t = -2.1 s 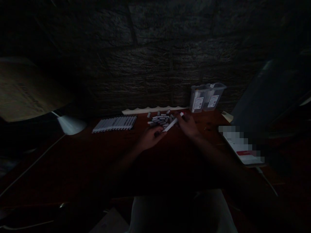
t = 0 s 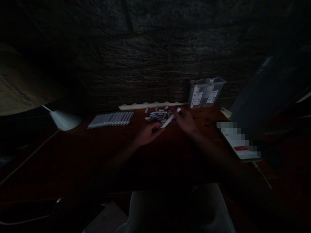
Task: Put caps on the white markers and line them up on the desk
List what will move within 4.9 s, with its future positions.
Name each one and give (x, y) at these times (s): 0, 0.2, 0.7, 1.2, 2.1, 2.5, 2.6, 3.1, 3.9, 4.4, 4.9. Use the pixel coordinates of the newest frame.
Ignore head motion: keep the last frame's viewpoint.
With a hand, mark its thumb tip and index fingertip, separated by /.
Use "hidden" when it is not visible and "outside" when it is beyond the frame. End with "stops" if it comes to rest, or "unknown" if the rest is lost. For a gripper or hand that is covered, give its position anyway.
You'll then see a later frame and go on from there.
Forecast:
right hand: (171, 107)/(171, 115) (171, 108)/(171, 115) (171, 108)/(172, 116) (171, 107)/(171, 115) (171, 107)/(172, 115) (170, 107)/(172, 116) (170, 107)/(173, 116) (170, 108)/(172, 116) (166, 111)/(168, 118) (167, 112)/(169, 120) (166, 113)/(168, 121)

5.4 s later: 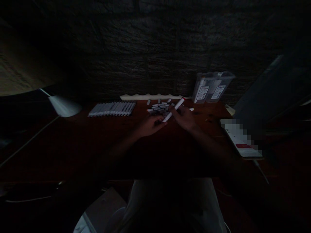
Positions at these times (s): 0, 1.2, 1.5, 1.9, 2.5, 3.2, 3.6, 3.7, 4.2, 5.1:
right hand: (169, 106)/(171, 113) (170, 106)/(171, 113) (170, 106)/(171, 113) (169, 106)/(171, 113) (168, 107)/(169, 113) (164, 110)/(165, 116) (167, 106)/(168, 114) (166, 106)/(167, 114) (163, 111)/(164, 116) (161, 116)/(162, 117)

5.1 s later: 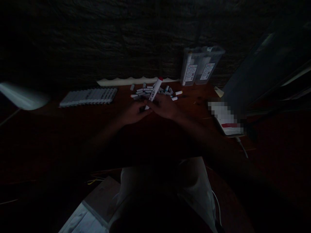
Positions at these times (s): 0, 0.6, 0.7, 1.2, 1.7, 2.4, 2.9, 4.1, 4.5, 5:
right hand: (145, 101)/(147, 103) (145, 101)/(146, 102) (145, 101)/(146, 103) (145, 103)/(147, 104) (145, 106)/(146, 103) (146, 108)/(145, 105) (147, 109)/(147, 107) (148, 94)/(151, 103) stops

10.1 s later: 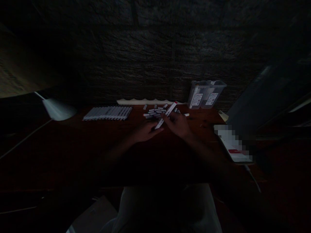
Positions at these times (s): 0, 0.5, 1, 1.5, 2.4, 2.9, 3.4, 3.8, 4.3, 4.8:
right hand: (162, 115)/(164, 121) (162, 115)/(163, 120) (159, 119)/(161, 125) (158, 124)/(158, 127) (156, 125)/(158, 126) stops

